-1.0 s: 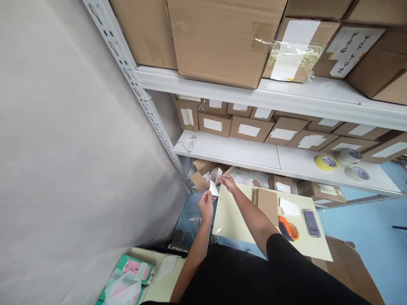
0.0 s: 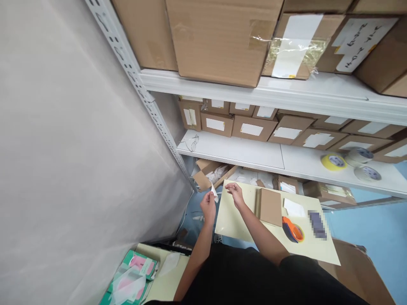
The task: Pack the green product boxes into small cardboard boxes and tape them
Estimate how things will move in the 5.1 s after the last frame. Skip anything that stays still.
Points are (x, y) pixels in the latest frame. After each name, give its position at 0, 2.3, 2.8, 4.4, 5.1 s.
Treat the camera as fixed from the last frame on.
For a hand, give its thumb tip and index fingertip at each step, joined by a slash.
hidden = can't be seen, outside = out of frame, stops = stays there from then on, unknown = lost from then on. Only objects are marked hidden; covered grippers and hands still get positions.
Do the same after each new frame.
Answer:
white shipping label: (214, 192) (271, 203) (268, 204) hidden hidden
small taped cardboard box: (270, 207) (261, 203) (260, 206) (269, 194) (338, 241)
left hand: (212, 193)/(214, 193) (266, 207)/(264, 201) (264, 209)/(264, 202) (286, 206)/(281, 196) (406, 258)/(391, 241)
right hand: (228, 188)/(228, 186) (274, 207)/(280, 211) (273, 214)/(276, 219) (295, 215)/(295, 207) outside

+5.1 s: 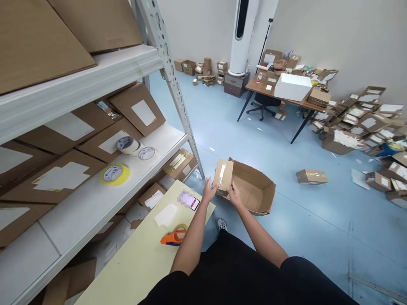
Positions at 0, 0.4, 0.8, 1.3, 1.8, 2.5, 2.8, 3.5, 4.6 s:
small taped cardboard box: (223, 175) (231, 194) stops
orange and blue tape dispenser: (174, 237) (174, 237) (174, 237) (174, 237) (175, 243) (184, 237) (163, 250) outside outside
left hand: (218, 182)/(212, 176) (201, 177)/(198, 173) (167, 204)/(164, 198) (94, 296)/(89, 285) (135, 285)/(130, 277) (160, 281)/(154, 275) (133, 293)/(130, 284) outside outside
right hand: (228, 187)/(231, 180) (225, 176)/(225, 170) (185, 195)/(185, 186) (121, 267)/(120, 254) (172, 245)/(171, 238) (183, 246)/(182, 239) (160, 263)/(163, 254) outside outside

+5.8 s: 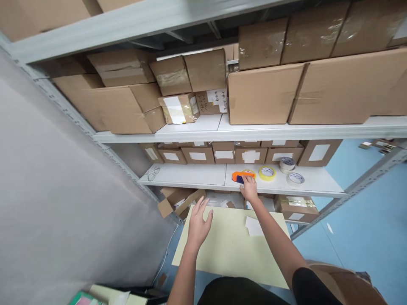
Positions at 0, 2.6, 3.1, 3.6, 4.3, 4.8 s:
green product box: hidden outside (187, 255) (213, 235) (209, 235) (206, 234)
right hand: (241, 185)/(241, 175) outside (192, 255)/(190, 238) (217, 238)/(219, 224) (212, 245)/(218, 234) (204, 245)/(212, 226)

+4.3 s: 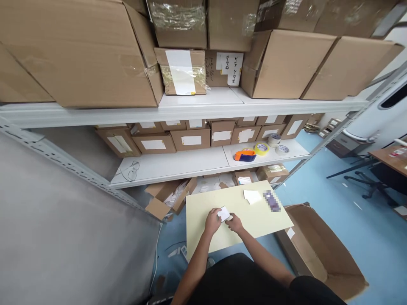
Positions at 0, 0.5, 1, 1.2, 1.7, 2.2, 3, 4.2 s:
left hand: (220, 219)/(222, 209) (217, 223)/(218, 207) (218, 216)/(216, 212) (215, 205)/(214, 210) (218, 211)/(218, 205) (217, 222)/(217, 206) (220, 221)/(218, 208) (227, 204)/(218, 189)
right hand: (226, 224)/(227, 213) (220, 227)/(221, 208) (221, 222)/(220, 208) (221, 221)/(220, 208) (220, 218)/(219, 207) (222, 214)/(223, 208) unknown

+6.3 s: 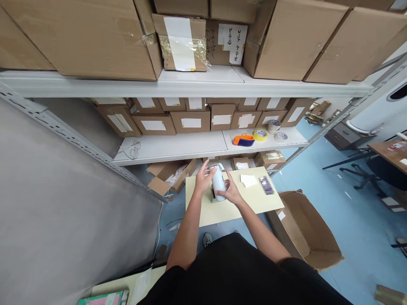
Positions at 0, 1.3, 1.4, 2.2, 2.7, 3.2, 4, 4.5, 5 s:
green product box: (215, 197) (216, 196) (216, 195) (214, 189) (214, 190) (215, 191) (217, 190) (201, 184) (193, 182)
left hand: (217, 170)/(210, 161) (214, 184)/(213, 175) (216, 188)/(216, 178) (212, 188)/(212, 182) (211, 193)/(212, 186) (212, 193)/(213, 187) (213, 190)/(211, 183) (200, 183)/(197, 179) (195, 182)/(191, 176)

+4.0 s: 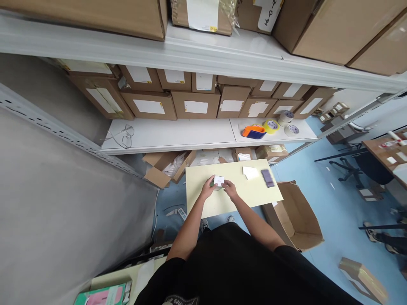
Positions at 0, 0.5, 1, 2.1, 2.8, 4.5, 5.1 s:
orange and blue tape dispenser: (254, 132) (254, 132) (254, 132) (247, 156) (265, 192) hidden hidden
green product box: (219, 182) (201, 175) (194, 173) (200, 177) stops
left hand: (218, 184)/(215, 175) (202, 176)/(199, 170) (199, 175)/(194, 168) (232, 194)/(223, 188) (244, 218)/(235, 212) outside outside
right hand: (222, 183)/(222, 181) (204, 175)/(203, 171) (218, 174)/(218, 167) (253, 163)/(250, 159) (267, 194)/(265, 190) outside outside

